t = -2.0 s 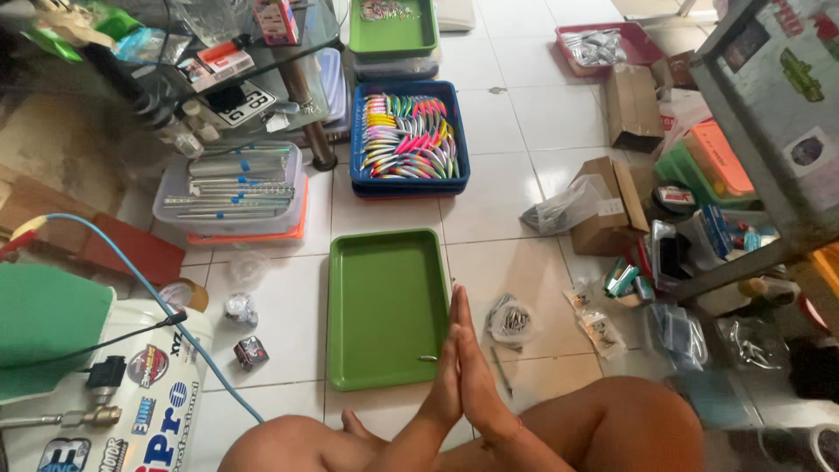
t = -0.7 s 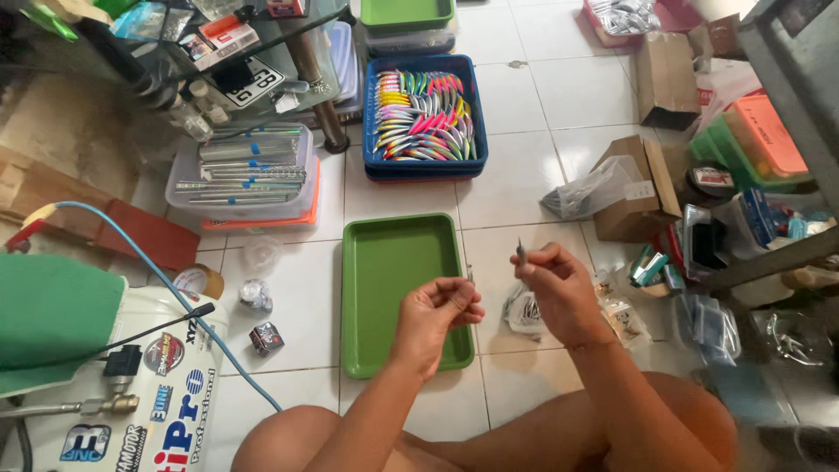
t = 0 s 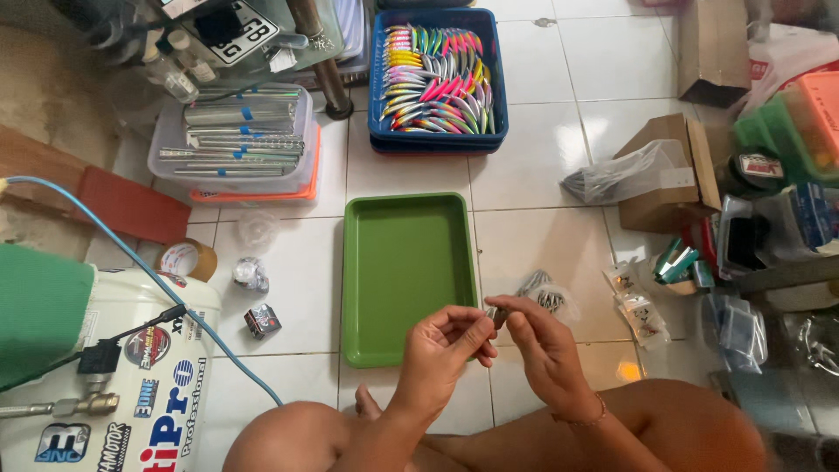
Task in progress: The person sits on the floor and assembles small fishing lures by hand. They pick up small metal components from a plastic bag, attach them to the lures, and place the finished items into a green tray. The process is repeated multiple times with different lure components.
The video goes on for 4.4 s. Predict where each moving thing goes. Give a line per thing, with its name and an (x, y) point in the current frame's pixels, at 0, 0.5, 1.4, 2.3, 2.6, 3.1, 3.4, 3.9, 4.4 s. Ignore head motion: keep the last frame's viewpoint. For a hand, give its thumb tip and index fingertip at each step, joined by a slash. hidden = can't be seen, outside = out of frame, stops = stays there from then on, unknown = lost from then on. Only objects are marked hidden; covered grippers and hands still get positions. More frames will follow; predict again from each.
small silver fishing lure: (489, 316) (490, 320) (485, 317) (486, 329) (483, 326) (480, 317) (481, 321) (485, 311) (474, 305)
left hand: (488, 324)/(489, 319) (488, 327)/(492, 327) (485, 328)/(487, 316) (480, 327)/(482, 331) (475, 327)/(474, 331) (481, 323)/(483, 326) (477, 322)/(482, 327) (485, 319)/(490, 321) (473, 310)/(475, 304)
right hand: (515, 318)/(492, 302) (504, 324)/(491, 306) (512, 318)/(496, 304) (504, 332)/(486, 323) (495, 330)/(478, 321) (492, 319)/(482, 307) (496, 326)/(479, 316) (496, 313)/(481, 298) (487, 311)/(474, 299)

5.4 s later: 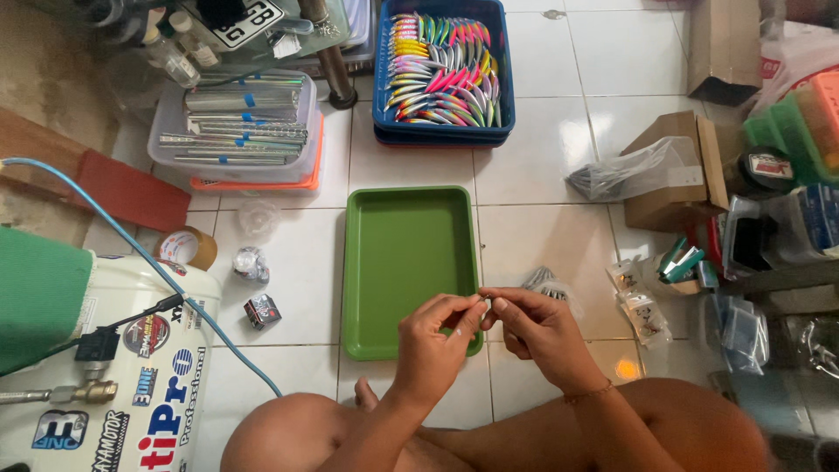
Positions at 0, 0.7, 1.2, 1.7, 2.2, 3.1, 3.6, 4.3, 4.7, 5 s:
small silver fishing lure: (485, 304) (485, 302) (482, 300) (479, 298) (470, 291) (486, 306) (480, 298) (485, 301) (485, 300) (476, 298)
right hand: (501, 305)/(481, 292) (501, 308)/(483, 297) (494, 309)/(486, 290) (485, 306)/(478, 314) (482, 309)/(482, 325) (498, 308)/(487, 295) (500, 297)/(489, 274) (495, 304)/(484, 291) (495, 301)/(485, 289) (501, 297)/(483, 281)

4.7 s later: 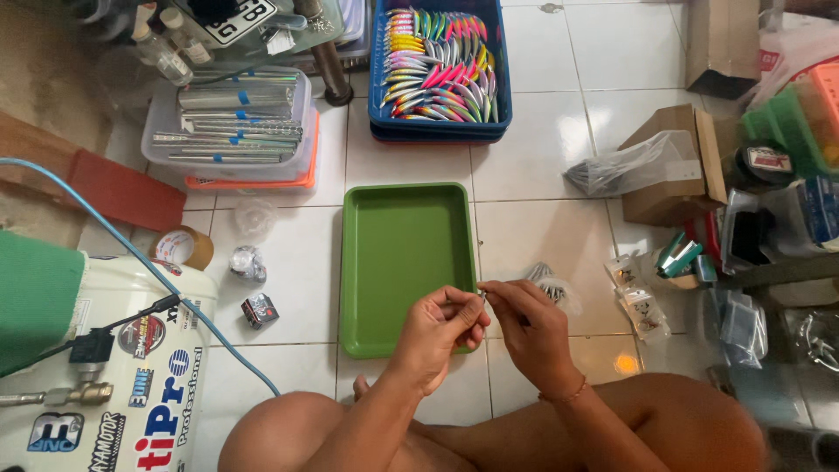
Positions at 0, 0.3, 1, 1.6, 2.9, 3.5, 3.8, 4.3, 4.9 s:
small silver fishing lure: (482, 298) (473, 296) (484, 298) (482, 313) (480, 297) (482, 295) (480, 299) (467, 290) (423, 260)
left hand: (484, 305)/(480, 308) (472, 296)/(472, 297) (479, 296)/(485, 306) (478, 306)/(476, 317) (483, 300)/(488, 307) (485, 302)/(480, 302) (488, 306)/(482, 308) (460, 288)/(472, 280) (428, 271)/(429, 264)
right hand: (493, 298)/(483, 286) (498, 294)/(481, 278) (495, 298)/(480, 291) (499, 313)/(485, 304) (495, 300)/(482, 284) (491, 303)/(483, 281) (493, 300)/(484, 288) (508, 280)/(491, 273) (550, 302)/(558, 309)

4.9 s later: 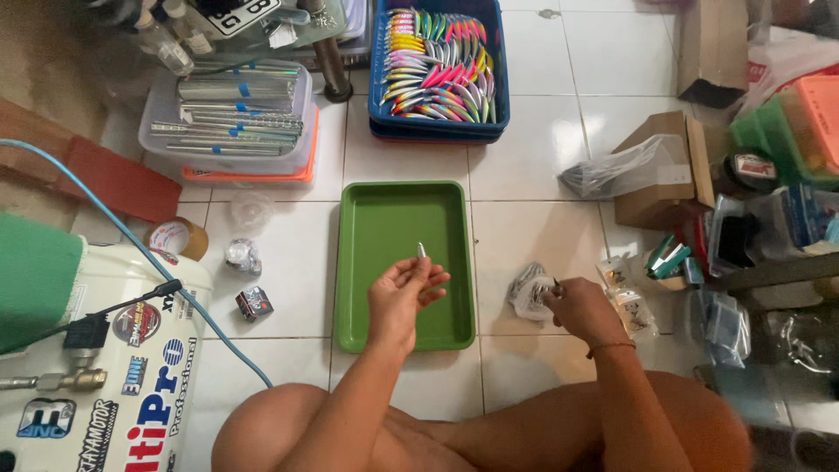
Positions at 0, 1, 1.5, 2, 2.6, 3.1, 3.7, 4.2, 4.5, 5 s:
green plastic tray: (404, 266) (404, 266) (404, 266) (404, 266) (387, 265) (393, 264) (393, 264) (393, 264) (386, 266) (400, 268)
small silver fishing lure: (421, 252) (363, 214) stops
small silver fishing lure: hidden hidden hidden hidden (558, 281) (506, 299) (483, 287) (463, 273) (462, 275) (471, 282)
small plastic bag of metal lure parts: (532, 292) (545, 275) stops
left hand: (425, 264)/(425, 258) (354, 230)/(351, 228) (413, 277)/(399, 272) (411, 350)/(400, 338) (394, 353)/(407, 341) (507, 289)/(510, 294) (487, 290)/(481, 290) (465, 280)/(467, 286) (463, 281)/(466, 288) (471, 285)/(475, 289)
right hand: (544, 297)/(551, 304) (553, 290)/(556, 298) (559, 284)/(563, 282) (544, 287)/(559, 283) (549, 296)/(561, 295) (518, 305)/(516, 295) (517, 286)/(505, 279) (472, 296)/(468, 285) (439, 349)/(450, 344) (459, 351)/(465, 345)

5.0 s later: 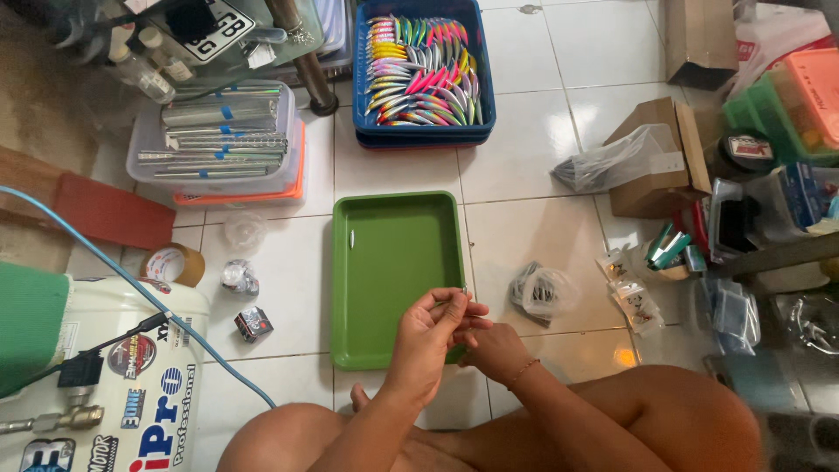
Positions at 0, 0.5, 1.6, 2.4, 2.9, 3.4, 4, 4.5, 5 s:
small silver fishing lure: (464, 294) (469, 296) (459, 292) (466, 297) (465, 296) (466, 294) (468, 313) (474, 295) (465, 295)
left hand: (464, 297)/(469, 301) (469, 304)/(472, 310) (461, 300)/(458, 301) (471, 306)/(464, 303) (470, 307)/(464, 304) (461, 298)/(469, 308) (468, 313)/(470, 325) (473, 300)/(480, 307) (470, 303)/(466, 300)
right hand: (463, 361)/(468, 353) (489, 300)/(473, 292) (479, 297)/(461, 279) (480, 301)/(465, 287) (480, 297)/(465, 286) (481, 297)/(463, 290) (481, 313)/(466, 308) (487, 291)/(473, 281) (478, 296)/(461, 290)

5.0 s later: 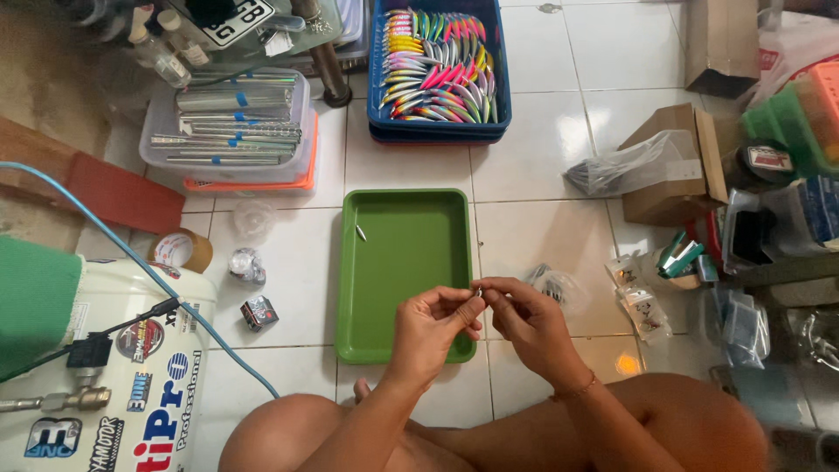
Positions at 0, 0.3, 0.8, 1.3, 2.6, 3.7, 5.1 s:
small silver fishing lure: (477, 294) (481, 300) (475, 301) (459, 281) (471, 292) (476, 301) (468, 290)
left hand: (482, 302)/(477, 299) (483, 304)/(475, 299) (479, 312)/(472, 311) (456, 288)/(455, 285) (471, 300)/(470, 295) (477, 304)/(470, 299) (468, 300)/(461, 297)

